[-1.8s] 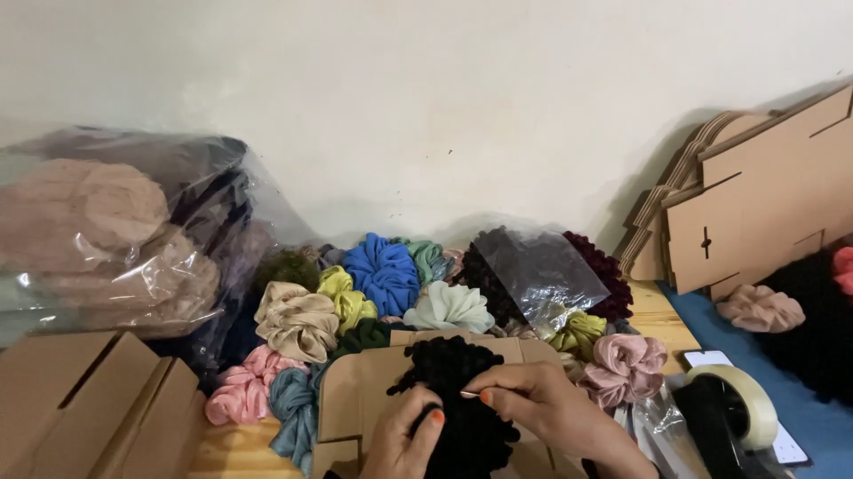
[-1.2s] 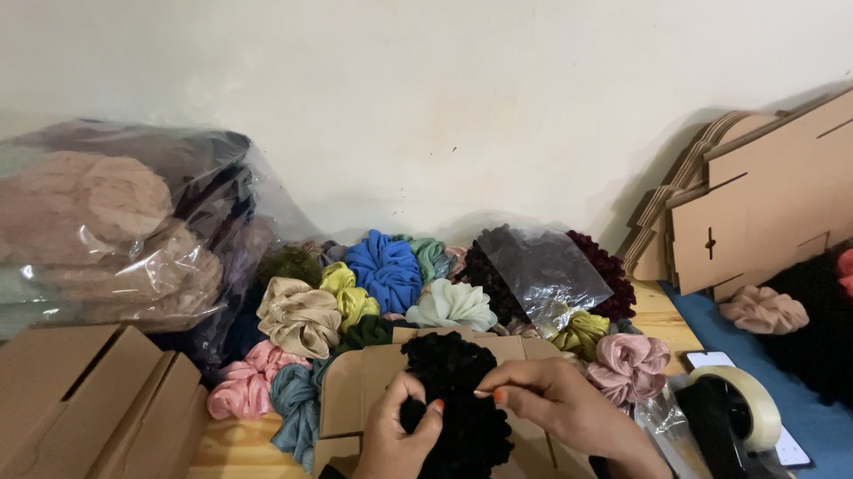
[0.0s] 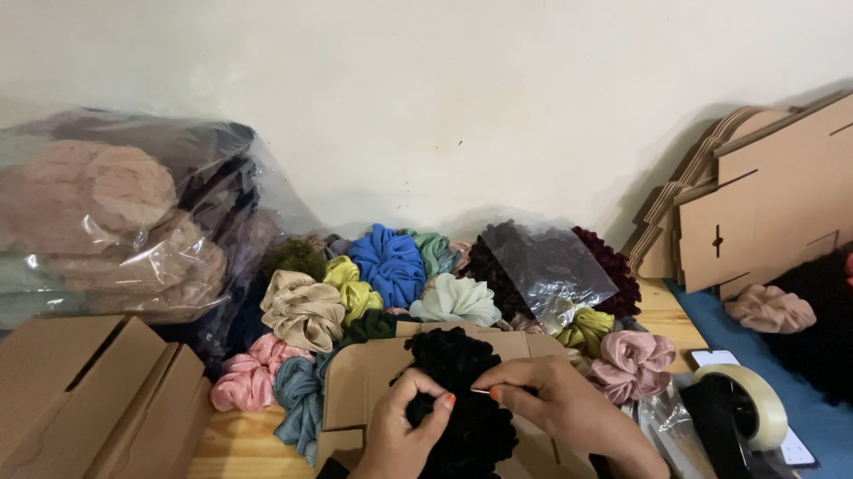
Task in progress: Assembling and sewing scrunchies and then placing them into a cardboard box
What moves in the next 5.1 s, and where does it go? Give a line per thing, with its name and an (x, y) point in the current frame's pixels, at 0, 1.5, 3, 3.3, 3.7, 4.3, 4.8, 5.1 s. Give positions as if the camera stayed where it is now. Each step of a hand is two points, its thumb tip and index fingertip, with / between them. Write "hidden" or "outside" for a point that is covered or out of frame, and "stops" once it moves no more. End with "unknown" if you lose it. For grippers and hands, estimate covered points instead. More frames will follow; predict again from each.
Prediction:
small metal needle tool: (481, 391) (493, 371) (482, 385) (487, 373) (478, 380) stops
left hand: (447, 392)/(441, 401) (436, 402)/(443, 402) (461, 419)/(441, 427) (453, 408)/(432, 419) (440, 395)/(438, 408) (454, 409)/(424, 414) (419, 388)/(439, 385) (455, 400)/(428, 390)
right hand: (495, 389)/(474, 385) (510, 369)/(484, 359) (497, 383)/(475, 381) (500, 370)/(480, 372) (493, 377)/(467, 371) (491, 384)/(470, 381) (496, 386)/(467, 377) (499, 380)/(474, 369)

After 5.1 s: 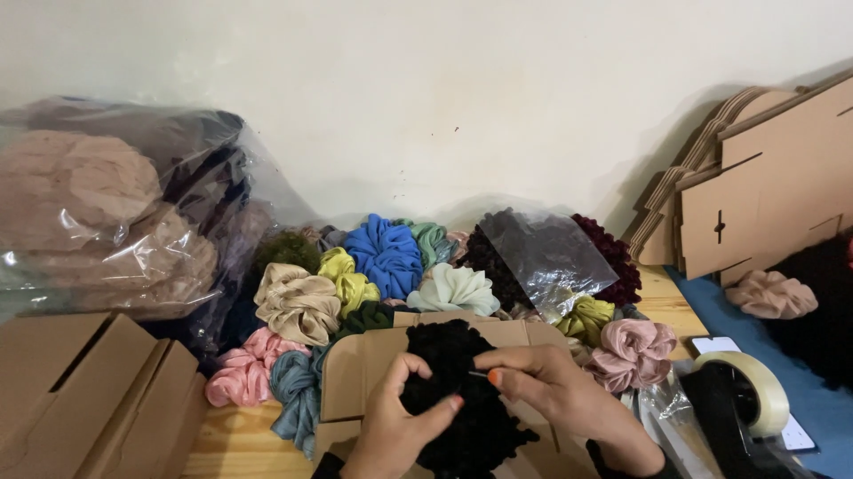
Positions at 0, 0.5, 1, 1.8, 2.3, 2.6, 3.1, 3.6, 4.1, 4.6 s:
small metal needle tool: (480, 374) (473, 380) (466, 383) (467, 400) (482, 383) (480, 383) (477, 369) (481, 376) (486, 358) (480, 371)
left hand: (454, 393)/(427, 384) (430, 375)/(431, 385) (425, 371)/(437, 371) (430, 382)/(424, 354) (431, 384)/(429, 394) (442, 399)/(427, 397) (438, 405)/(428, 399) (435, 406)/(444, 389) (434, 392)/(427, 386) (448, 391)/(424, 393)
right hand: (499, 373)/(473, 362) (490, 375)/(458, 360) (478, 380)/(459, 385) (480, 396)/(455, 383) (496, 375)/(463, 374) (496, 377)/(464, 377) (493, 366)/(466, 363) (495, 373)/(468, 371) (500, 358)/(482, 363) (494, 367)/(468, 366)

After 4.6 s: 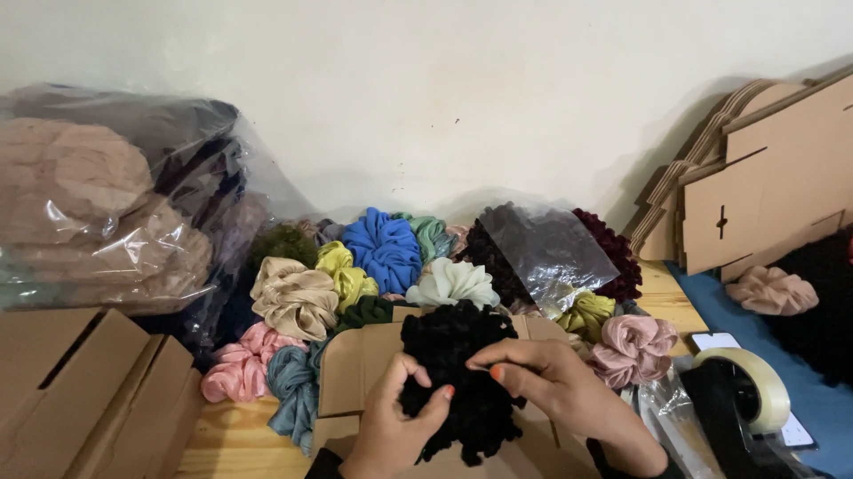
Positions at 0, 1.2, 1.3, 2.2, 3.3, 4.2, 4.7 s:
black frilly scrunchie: (461, 379) (471, 389) stops
small metal needle tool: (481, 369) (477, 370) (481, 367) (482, 376) (490, 375) (480, 367) (491, 354)
left hand: (447, 388)/(423, 390) (442, 408)/(444, 398) (448, 406)/(444, 397) (449, 406)/(442, 396) (445, 401)/(444, 347) (445, 406)/(452, 392) (446, 404)/(443, 393)
right hand: (495, 364)/(468, 363) (495, 367)/(470, 370) (496, 366)/(476, 368) (496, 372)/(468, 366) (505, 372)/(480, 371) (497, 366)/(468, 361) (509, 353)/(484, 343)

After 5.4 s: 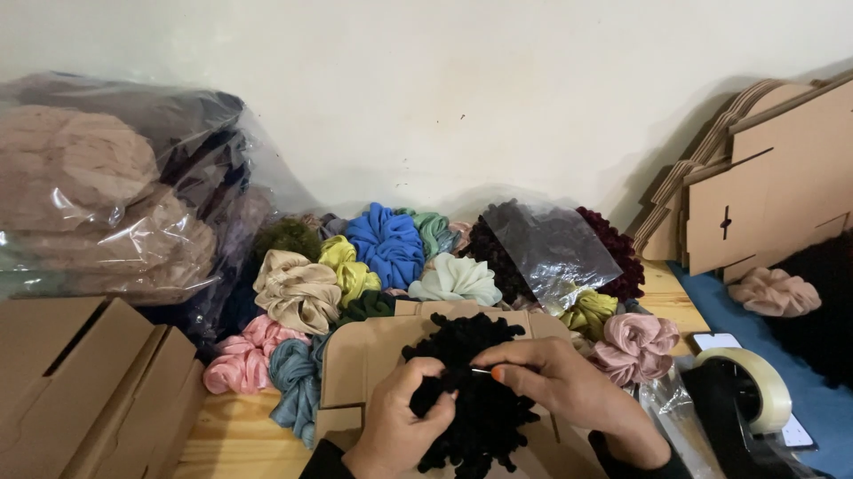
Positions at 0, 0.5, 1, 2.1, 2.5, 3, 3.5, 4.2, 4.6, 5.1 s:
left hand: (449, 392)/(444, 371) (445, 400)/(447, 387) (443, 399)/(439, 387) (438, 392)/(434, 381) (445, 388)/(433, 400) (455, 384)/(444, 338) (442, 380)/(443, 350) (444, 397)/(441, 394) (446, 385)/(430, 387) (445, 378)/(412, 391)

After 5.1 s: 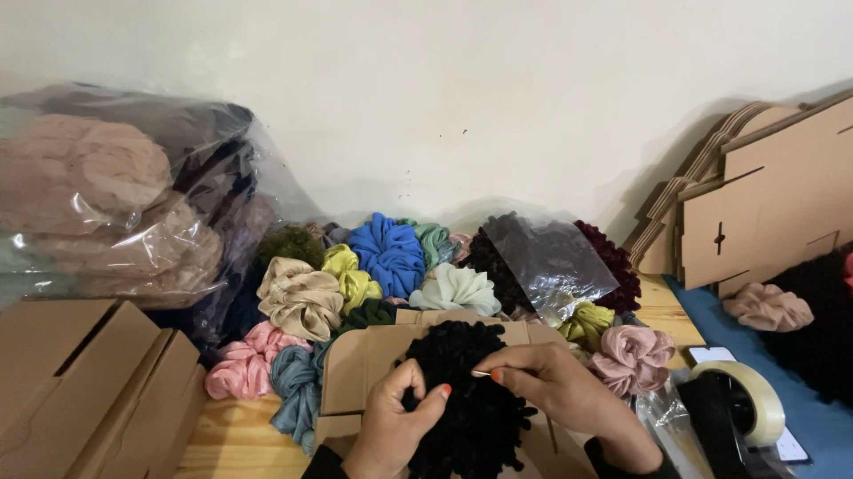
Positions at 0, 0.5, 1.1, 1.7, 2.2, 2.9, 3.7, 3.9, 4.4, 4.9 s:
small metal needle tool: (481, 373) (485, 369) (480, 392) (493, 397) (486, 413) (487, 387) (470, 390) (474, 384) (473, 390) (476, 382)
left hand: (445, 388)/(412, 400) (443, 388)/(432, 361) (444, 391)/(447, 363) (440, 407)/(458, 403) (440, 409)/(465, 380) (448, 412)/(457, 399) (458, 397)/(426, 402) (459, 402)/(436, 396) (434, 383)/(434, 382) (443, 380)/(433, 372)
right hand: (495, 371)/(473, 371) (501, 368)/(476, 336) (494, 387)/(464, 381) (508, 389)/(481, 392) (499, 409)/(470, 397) (503, 383)/(479, 383) (485, 388)/(462, 384) (487, 382)/(462, 380) (494, 384)/(459, 373) (499, 376)/(467, 372)

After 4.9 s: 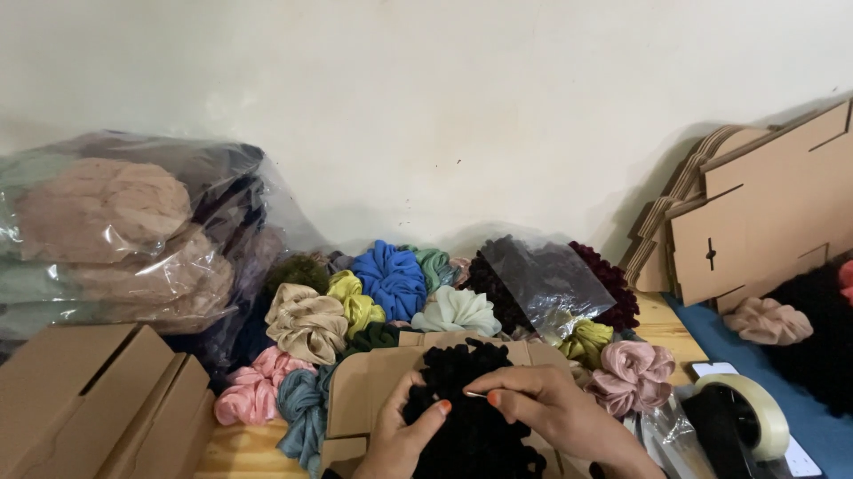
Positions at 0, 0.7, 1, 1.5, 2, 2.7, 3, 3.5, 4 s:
small metal needle tool: (476, 395) (485, 392) (489, 380) (490, 377) (489, 377) (470, 396) (474, 395) (475, 399) (486, 407)
left hand: (445, 397)/(436, 391) (458, 416)/(436, 412) (461, 425)/(444, 418) (449, 425)/(468, 395) (443, 417)/(442, 413) (446, 400)/(407, 414) (440, 401)/(416, 404) (438, 397)/(441, 385) (450, 405)/(439, 388)
right hand: (497, 388)/(468, 387) (500, 388)/(476, 390) (502, 376)/(482, 378) (502, 375)/(482, 376) (503, 373)/(482, 377) (486, 390)/(459, 387) (489, 394)/(472, 398) stops

